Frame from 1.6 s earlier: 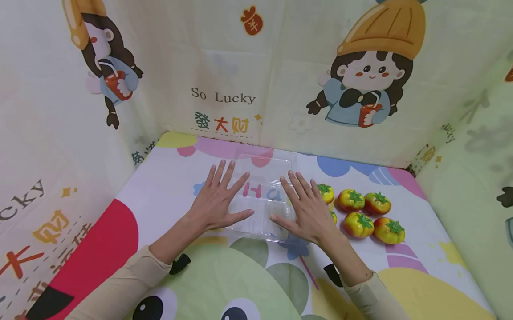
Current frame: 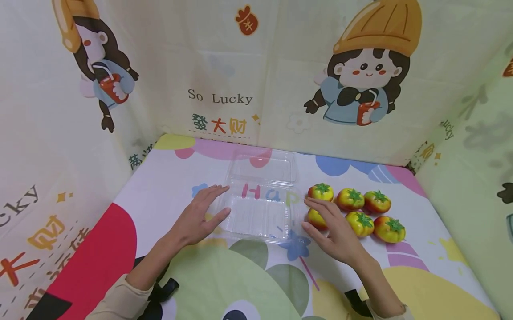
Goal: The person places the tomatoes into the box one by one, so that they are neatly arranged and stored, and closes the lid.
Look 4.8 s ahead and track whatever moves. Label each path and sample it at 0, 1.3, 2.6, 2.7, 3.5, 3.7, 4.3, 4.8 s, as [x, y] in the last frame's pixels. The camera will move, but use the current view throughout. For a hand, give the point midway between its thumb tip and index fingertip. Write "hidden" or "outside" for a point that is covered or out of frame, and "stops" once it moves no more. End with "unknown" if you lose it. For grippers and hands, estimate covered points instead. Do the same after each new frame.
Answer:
red-yellow tomato with green stem: [317, 219] [317, 219] [322, 216] [322, 216] [316, 208] [314, 206] [309, 200] [303, 196]
right hand: [305, 217] [316, 219] [318, 223] [318, 223] [316, 217] [315, 216] [311, 212] [305, 207]

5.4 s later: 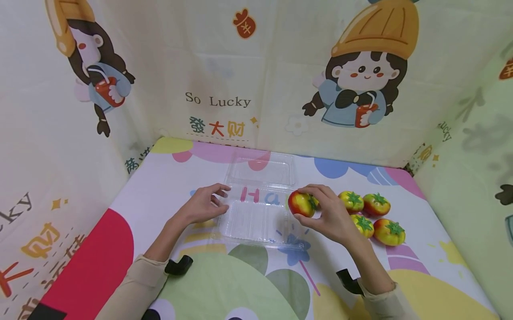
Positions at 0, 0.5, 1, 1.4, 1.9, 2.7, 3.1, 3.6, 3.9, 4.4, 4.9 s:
red-yellow tomato with green stem: [302, 204] [293, 201] [284, 199] [276, 199] [269, 198] [253, 198] [249, 199] [245, 199] [243, 199] stops
right hand: [298, 208] [290, 205] [280, 202] [273, 201] [265, 200] [249, 199] [244, 199] [240, 198] [238, 199] stops

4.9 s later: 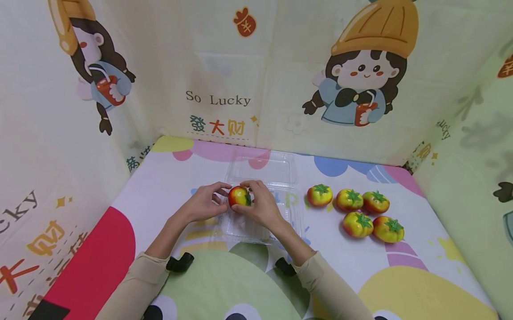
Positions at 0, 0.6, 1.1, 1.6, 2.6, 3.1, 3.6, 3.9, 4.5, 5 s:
right hand: [236, 198] [242, 197] [254, 198] [261, 203] [291, 199] [302, 195] [311, 193] [314, 192] [317, 192] [319, 196]

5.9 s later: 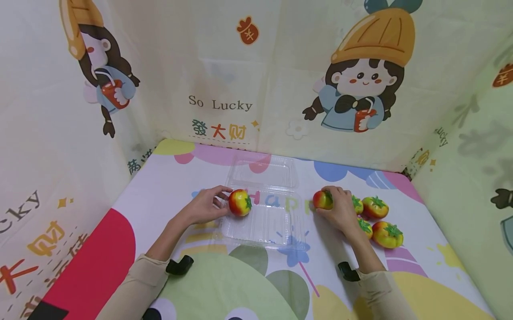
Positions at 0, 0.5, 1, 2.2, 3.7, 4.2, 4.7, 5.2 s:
red-yellow tomato with green stem: [323, 200] [321, 199] [319, 198] [310, 197] [278, 206] [264, 211] [258, 214] [250, 219]
right hand: [322, 201] [319, 200] [318, 199] [309, 197] [276, 207] [262, 212] [255, 216] [247, 222]

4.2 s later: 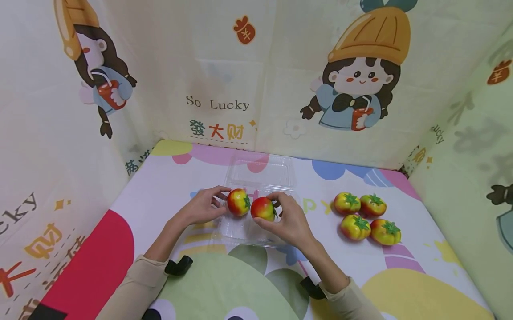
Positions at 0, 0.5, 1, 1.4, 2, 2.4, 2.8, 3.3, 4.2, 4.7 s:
red-yellow tomato with green stem: [263, 210] [257, 213] [249, 219] [243, 222] [239, 225] [235, 224] stops
right hand: [260, 212] [254, 215] [246, 221] [239, 224] [237, 227] [234, 226] [236, 226] [251, 218] [281, 207] [296, 202]

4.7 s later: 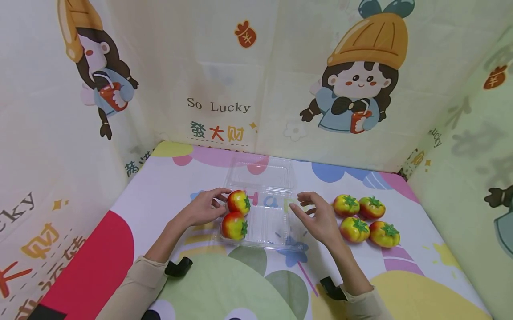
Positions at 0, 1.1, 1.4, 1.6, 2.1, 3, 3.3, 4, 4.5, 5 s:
red-yellow tomato with green stem: [355, 229] [355, 229] [355, 229] [355, 229] [355, 229] [355, 231] [356, 231] [356, 234] [351, 226] [345, 222]
right hand: [295, 203] [320, 208] [329, 210] [335, 212] [347, 215] [352, 225] [351, 231] [351, 235] [346, 226] [340, 222]

